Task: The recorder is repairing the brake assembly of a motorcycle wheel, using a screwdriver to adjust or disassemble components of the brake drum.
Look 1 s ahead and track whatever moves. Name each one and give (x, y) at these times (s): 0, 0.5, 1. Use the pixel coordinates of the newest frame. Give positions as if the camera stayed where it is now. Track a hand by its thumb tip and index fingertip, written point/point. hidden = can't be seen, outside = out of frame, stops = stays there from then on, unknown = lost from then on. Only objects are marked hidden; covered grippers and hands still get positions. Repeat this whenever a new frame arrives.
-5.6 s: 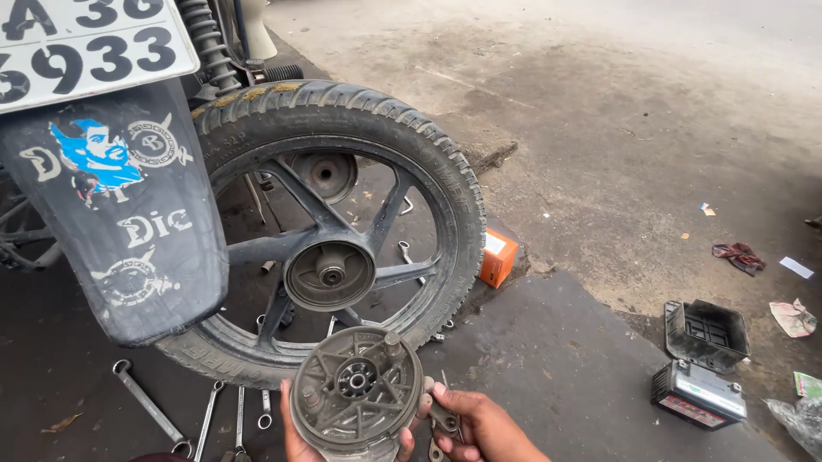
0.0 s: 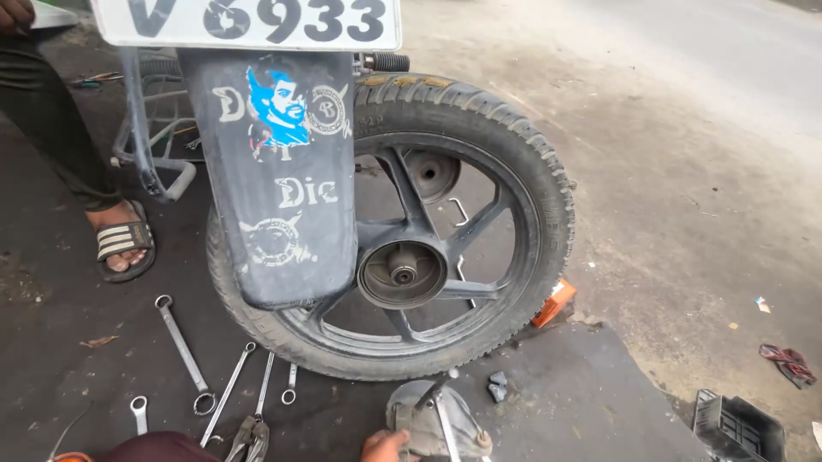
round metal brake backing plate: (428, 418) (457, 372) (435, 389)
left hand: (404, 427)/(409, 430) (415, 420)/(415, 423) (419, 409)/(416, 411)

